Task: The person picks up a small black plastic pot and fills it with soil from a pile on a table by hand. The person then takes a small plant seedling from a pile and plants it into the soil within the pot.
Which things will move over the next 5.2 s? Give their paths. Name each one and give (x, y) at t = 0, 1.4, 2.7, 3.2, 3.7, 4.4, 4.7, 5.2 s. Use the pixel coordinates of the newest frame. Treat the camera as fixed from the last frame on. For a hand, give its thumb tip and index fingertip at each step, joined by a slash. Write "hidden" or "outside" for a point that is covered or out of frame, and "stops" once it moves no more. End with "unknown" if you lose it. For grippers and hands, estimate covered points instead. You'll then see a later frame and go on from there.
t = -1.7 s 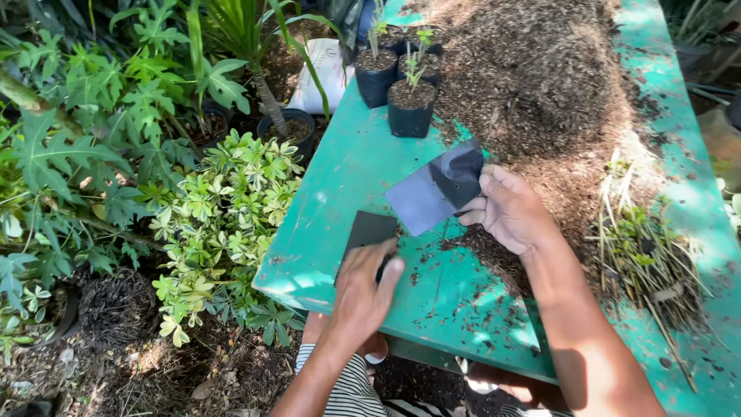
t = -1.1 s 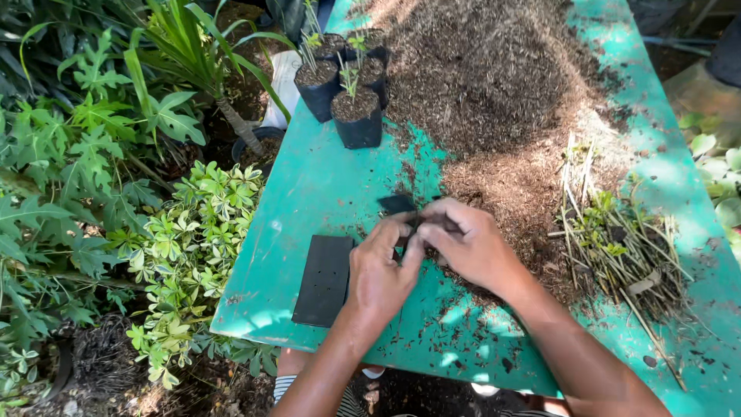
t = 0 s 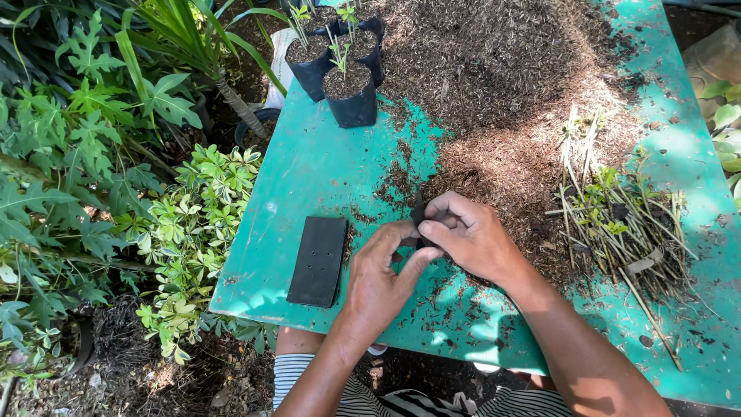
black plastic bag pot: (421, 226) (413, 231) (408, 267) (418, 281) (424, 280) (411, 283) (408, 270) (428, 275)
left hand: (433, 249)/(422, 236) (404, 230)/(408, 238) (388, 294)/(385, 272) (384, 308)/(393, 278) (394, 290)/(387, 269) (367, 278)/(378, 246) (384, 284)/(382, 260) (408, 342)/(421, 320)
right hand: (428, 228)/(430, 219) (417, 245)/(414, 230) (427, 283)/(413, 269) (445, 300)/(444, 253) (453, 291)/(452, 267) (429, 322)/(432, 274) (426, 331)/(417, 312) (469, 391)/(455, 329)

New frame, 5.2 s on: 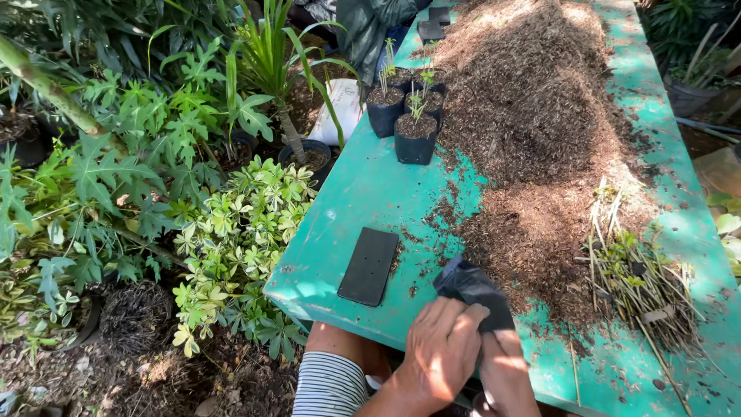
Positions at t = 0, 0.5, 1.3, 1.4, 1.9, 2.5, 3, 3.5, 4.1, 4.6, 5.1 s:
black plastic bag pot: (475, 294) (490, 320) (450, 295) (438, 293) (413, 269) (440, 256) (461, 253) (473, 247) (457, 260) (463, 259) (458, 249)
left hand: (474, 329)/(485, 314) (450, 297)/(447, 266) (467, 322)/(450, 300) (465, 336)/(449, 311) (388, 265)/(385, 262) (409, 239)/(408, 249) (434, 237)/(432, 250) (452, 230)/(452, 243) (435, 239)/(437, 249) (438, 238)/(437, 237) (438, 226)/(441, 233)
right hand: outside/(482, 358) outside (480, 337)/(479, 298) (474, 335)/(449, 336) (448, 206)/(441, 207) (476, 270)/(485, 223) (506, 261)/(490, 236) (494, 214)/(490, 185) (455, 249)/(446, 215) (480, 234)/(486, 224) (478, 239)/(489, 237)

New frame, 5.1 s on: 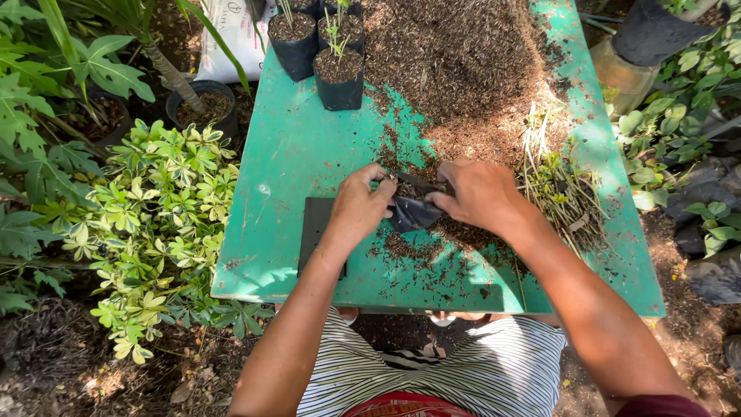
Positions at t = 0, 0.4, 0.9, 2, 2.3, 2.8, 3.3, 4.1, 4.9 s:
black plastic bag pot: (413, 204) (414, 207) (415, 201) (382, 193) (390, 183) (390, 188) (386, 193) (405, 202) (407, 209)
left hand: (391, 186)/(394, 191) (396, 186)/(402, 190) (391, 184)/(385, 192) (355, 185)/(351, 187) (393, 211)/(384, 208) (383, 184)/(367, 181) (369, 173)/(357, 169) (385, 184)/(376, 184) (394, 183)/(394, 167)
right hand: (432, 192)/(441, 185) (428, 186)/(435, 182) (442, 181)/(445, 188) (453, 233)/(456, 192) (463, 209)/(454, 184) (448, 210)/(439, 193) (423, 162)/(413, 143) (420, 219)/(425, 216) (409, 236)/(398, 229)

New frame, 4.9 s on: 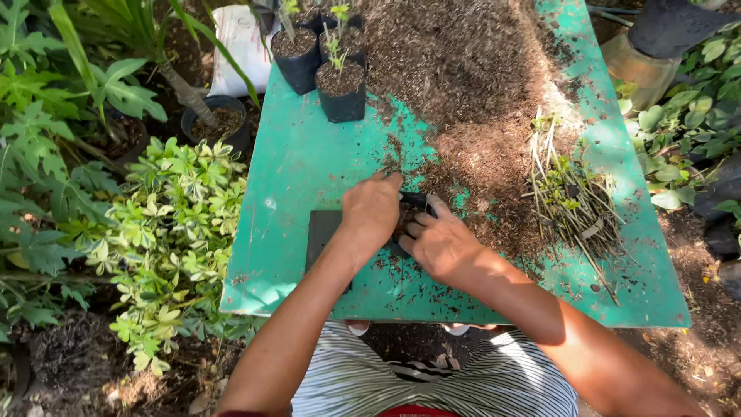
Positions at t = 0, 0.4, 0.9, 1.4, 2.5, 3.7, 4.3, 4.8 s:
left hand: (397, 194)/(397, 179) (399, 202)/(403, 197) (386, 236)/(391, 240) (395, 250)/(400, 232) (389, 195)/(385, 205) (383, 212)/(379, 226) (397, 187)/(396, 189) (404, 195)/(407, 181)
right hand: (413, 248)/(403, 241) (426, 231)/(427, 228) (425, 238)/(428, 245) (479, 232)/(475, 210) (475, 191)/(471, 177) (445, 253)/(428, 236) (405, 254)/(404, 225) (414, 256)/(408, 235)

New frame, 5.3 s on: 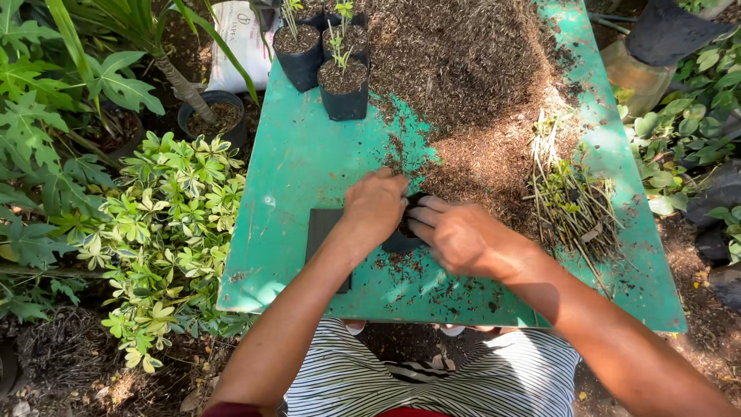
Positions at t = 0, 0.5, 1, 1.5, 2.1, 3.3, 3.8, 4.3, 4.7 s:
left hand: (405, 204)/(404, 187) (383, 198)/(378, 188) (398, 184)/(401, 183) (381, 205)/(377, 199) (398, 223)/(377, 210) (375, 215)/(371, 209) (390, 213)/(372, 199) (388, 197)/(390, 177) (398, 220)/(390, 227)
right hand: (428, 235)/(416, 233) (421, 244)/(423, 239) (423, 246)/(406, 234) (411, 249)/(421, 241) (412, 267)/(417, 257) (392, 264)/(395, 237) (404, 255)/(408, 241) (412, 257)/(416, 249) (411, 260)/(422, 251)

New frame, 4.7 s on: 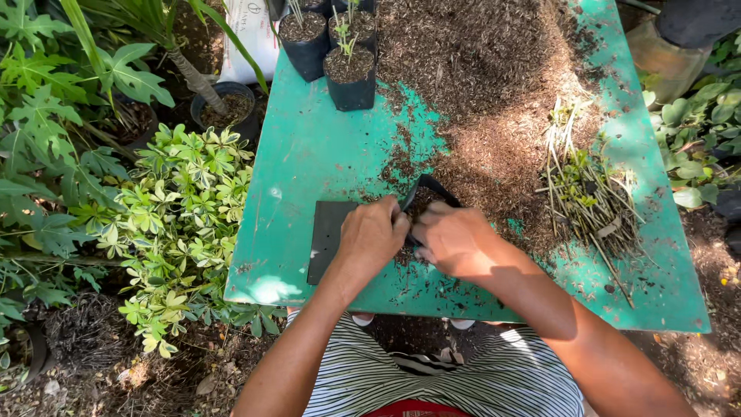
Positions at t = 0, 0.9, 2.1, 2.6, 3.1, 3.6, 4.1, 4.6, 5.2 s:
black plastic bag pot: (423, 206) (429, 210) (419, 215) (417, 215) (423, 212) (422, 212) (420, 220) (413, 219) (425, 230)
left hand: (404, 213)/(395, 219) (421, 238)/(422, 240) (403, 206)/(394, 211) (400, 208)/(393, 216) (412, 196)/(401, 189) (404, 186)/(398, 180) (395, 206)/(386, 212) (391, 205)/(390, 202) (402, 203)/(412, 185)
right hand: (417, 253)/(428, 245) (453, 214)/(460, 181) (420, 252)/(420, 226) (417, 246)/(425, 220) (416, 262)/(416, 226) (426, 256)/(428, 232) (452, 243)/(446, 236) (428, 255)/(425, 237) (445, 252)/(435, 239)

